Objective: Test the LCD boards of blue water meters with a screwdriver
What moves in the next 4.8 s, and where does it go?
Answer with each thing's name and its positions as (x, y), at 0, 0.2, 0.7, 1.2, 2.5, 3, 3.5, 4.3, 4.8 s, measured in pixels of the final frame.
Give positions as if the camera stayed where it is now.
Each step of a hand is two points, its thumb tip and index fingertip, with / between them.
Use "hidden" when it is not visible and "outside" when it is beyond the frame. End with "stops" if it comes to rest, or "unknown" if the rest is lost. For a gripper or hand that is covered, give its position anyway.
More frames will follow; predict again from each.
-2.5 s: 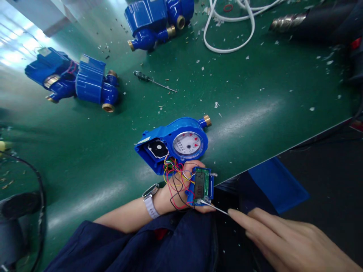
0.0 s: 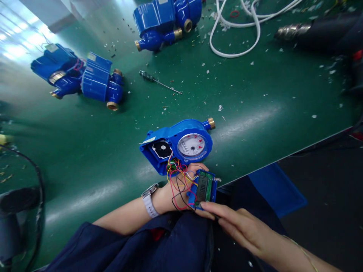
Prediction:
thin metal screwdriver: hidden hidden hidden hidden (246, 211) (216, 213) hidden hidden (231, 207)
left hand: (201, 192)/(207, 171) (211, 215)/(207, 172) (210, 219)/(212, 179) (210, 211)/(208, 176) (212, 229)/(206, 172) (211, 230)/(207, 171) (211, 221)/(207, 172) (203, 197)/(206, 171) (211, 232)/(200, 175)
right hand: (220, 220)/(199, 205) (237, 221)/(204, 212) (264, 229)/(209, 212) (255, 227)/(208, 210) (258, 215)/(239, 206) (266, 231)/(222, 218) (239, 222)/(198, 201) (242, 227)/(197, 207) (229, 207)/(215, 194)

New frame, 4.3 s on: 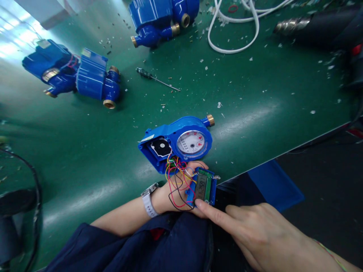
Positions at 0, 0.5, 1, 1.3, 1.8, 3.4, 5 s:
thin metal screwdriver: hidden (231, 204) (213, 212) (213, 209) (212, 210) hidden hidden
left hand: (204, 195)/(206, 168) (211, 229)/(200, 172) (212, 226)/(205, 167) (213, 226)/(207, 167) unknown
right hand: (243, 223)/(197, 205) (230, 204)/(215, 191) (259, 230)/(216, 217) (260, 235)/(214, 216) (243, 227)/(206, 217) (218, 219)/(194, 203) (223, 221)/(197, 201)

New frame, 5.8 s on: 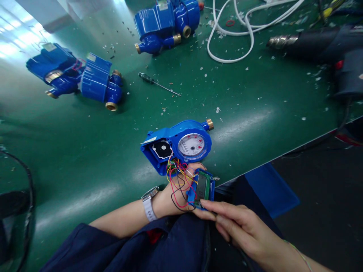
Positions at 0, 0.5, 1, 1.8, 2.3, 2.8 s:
thin metal screwdriver: hidden (216, 214) (221, 213) hidden hidden (221, 202)
right hand: (212, 216)/(194, 205) (213, 212)/(194, 202) (223, 213)/(200, 204) (220, 216)/(195, 199) (214, 214)/(196, 199) (222, 203)/(206, 192)

